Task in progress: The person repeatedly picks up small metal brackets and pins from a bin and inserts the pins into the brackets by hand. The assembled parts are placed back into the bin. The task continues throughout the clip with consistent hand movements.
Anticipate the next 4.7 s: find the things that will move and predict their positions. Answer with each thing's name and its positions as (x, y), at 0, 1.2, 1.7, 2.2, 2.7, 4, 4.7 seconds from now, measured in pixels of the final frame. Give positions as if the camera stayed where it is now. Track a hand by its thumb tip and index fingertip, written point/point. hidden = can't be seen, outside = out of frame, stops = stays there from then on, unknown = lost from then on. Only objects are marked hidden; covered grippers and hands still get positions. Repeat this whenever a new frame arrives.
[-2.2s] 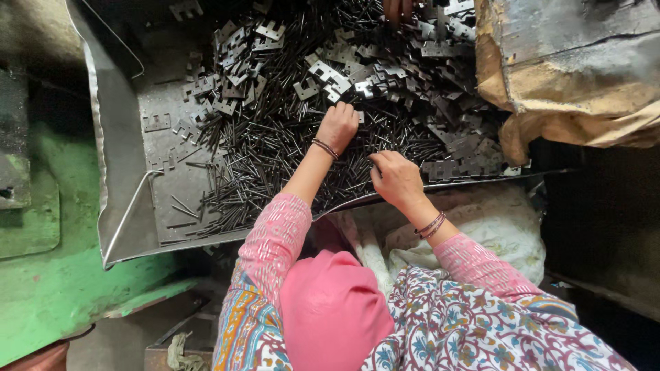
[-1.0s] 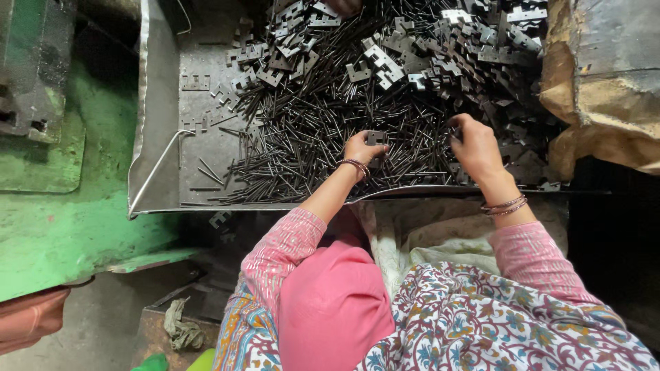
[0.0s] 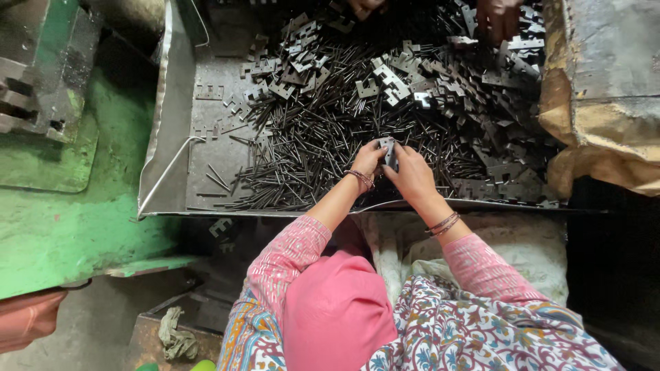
notched metal hinge leaf: hidden (254, 138) (254, 138) (248, 136) (249, 166) (392, 146) (388, 157)
left hand: (386, 147)/(392, 142) (371, 144)/(372, 140) (255, 160)/(267, 142) (243, 163)/(250, 146) (252, 174)/(245, 166) (396, 156)/(394, 146) (395, 161)/(394, 151)
right hand: (388, 169)/(395, 149) (505, 112)/(504, 95) (425, 168)/(421, 159) (422, 169)/(417, 160) (419, 171)/(416, 162) (426, 165)/(425, 153) (401, 185)/(395, 146)

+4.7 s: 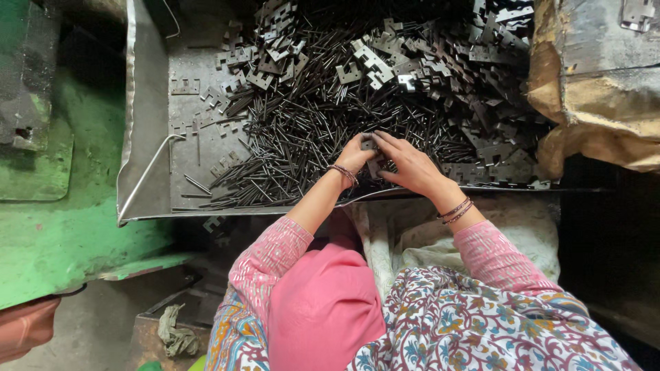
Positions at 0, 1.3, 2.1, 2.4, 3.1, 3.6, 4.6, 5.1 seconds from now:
notched metal hinge leaf: hidden hidden hidden hidden (410, 134) (386, 137) (373, 144) hidden
left hand: (378, 149)/(377, 139) (372, 146)/(367, 130) (369, 143)/(363, 128) (370, 142)/(363, 127) (370, 138)/(365, 127) (360, 127)/(367, 128) (368, 132)/(374, 127) (373, 132)/(383, 132)
right hand: (383, 175)/(375, 134) (462, 102)/(474, 84) (433, 135)/(424, 120) (450, 134)/(448, 120) (408, 148)/(412, 140) (386, 140)/(383, 126) (376, 154)/(374, 130) (493, 76)/(500, 59)

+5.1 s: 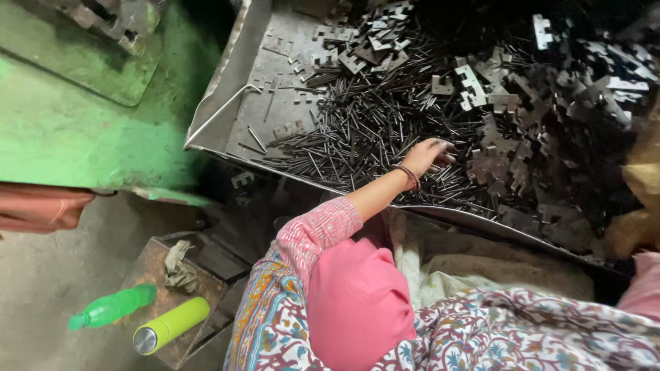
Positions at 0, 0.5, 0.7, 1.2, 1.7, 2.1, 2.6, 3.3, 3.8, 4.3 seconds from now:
notched metal hinge leaf: hidden hidden hidden (334, 110) (445, 164) hidden hidden (426, 157) (425, 150) (430, 148)
notched metal hinge leaf: hidden hidden hidden hidden hidden hidden hidden (479, 155) (463, 159) (442, 161)
left hand: (443, 143)/(452, 147) (322, 111)/(324, 108) (289, 110)/(290, 107) (335, 116)/(336, 110) (456, 169)/(453, 155) (407, 141)/(407, 140) (409, 149)/(408, 151) (433, 156)/(432, 153) (435, 155)/(428, 150) (432, 150)/(436, 150)
right hand: (601, 127)/(614, 113) (549, 153)/(555, 144) (441, 181)/(441, 173) (440, 178)/(440, 166) (442, 176)/(449, 164) (449, 172)/(457, 156) (455, 175)/(460, 160) (462, 175)/(494, 150) (446, 174)/(478, 146) (427, 172)/(454, 135)

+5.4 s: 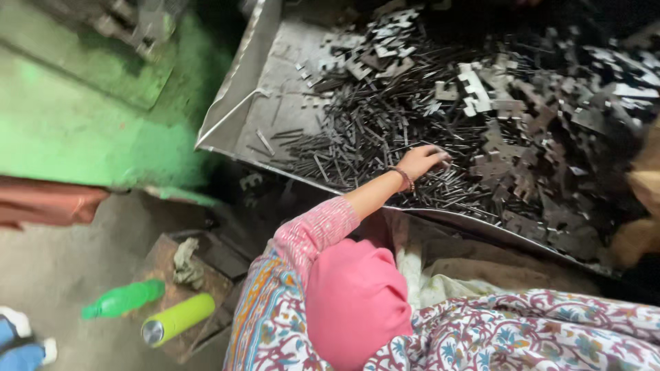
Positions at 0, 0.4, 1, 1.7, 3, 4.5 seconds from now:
notched metal hinge leaf: hidden hidden hidden hidden (368, 110) (415, 161)
left hand: (445, 153)/(450, 156) (373, 131)/(374, 128) (307, 101)/(309, 80) (286, 127)/(286, 121) (364, 117)/(364, 117) (424, 158)/(425, 155)

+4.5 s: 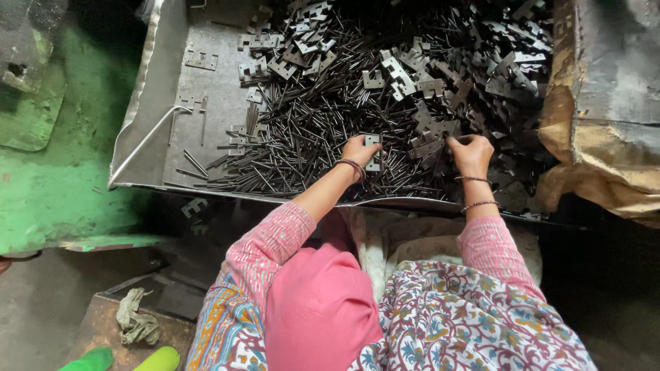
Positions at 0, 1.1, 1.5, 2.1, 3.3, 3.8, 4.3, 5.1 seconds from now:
notched metal hinge leaf: (372, 149) (378, 137) hidden hidden hidden hidden hidden hidden
notched metal hinge leaf: (447, 132) (388, 147) hidden hidden hidden hidden hidden hidden
notched metal hinge leaf: hidden hidden hidden hidden hidden (268, 136) (365, 150) (361, 152)
left hand: (381, 144)/(381, 142) (383, 138)/(390, 137) (382, 137)/(394, 143) (304, 118)/(307, 114) (235, 166)/(238, 150) (262, 143)/(263, 133) (361, 153)/(359, 151) (371, 153)/(371, 144)
right hand: (449, 138)/(458, 139) (387, 151)/(391, 132) (566, 71)/(574, 54) (492, 132)/(492, 117) (407, 174)/(407, 165) (405, 173)/(405, 164) (406, 172)/(405, 163) (425, 165)/(436, 145)

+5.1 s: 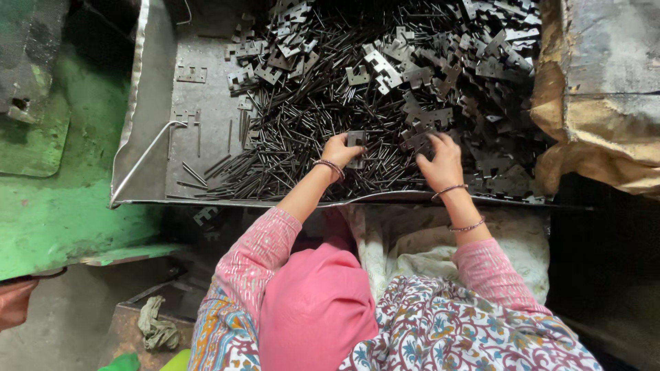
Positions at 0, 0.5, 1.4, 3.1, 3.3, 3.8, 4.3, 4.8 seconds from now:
notched metal hinge leaf: (419, 141) (412, 135) (376, 141) hidden hidden hidden hidden hidden
notched metal hinge leaf: hidden hidden hidden hidden hidden (236, 88) (234, 82) (253, 74)
left hand: (366, 147)/(364, 138) (364, 145)/(362, 137) (362, 141)/(362, 139) (362, 142)/(368, 139) (322, 121)/(326, 114) (273, 86)/(266, 69) (269, 72)/(251, 79) (267, 81)/(243, 67)
right hand: (420, 153)/(430, 132) (408, 150)/(428, 120) (376, 167)/(374, 125) (540, 96)/(538, 73) (529, 100)/(519, 81) (407, 165)/(405, 151) stops

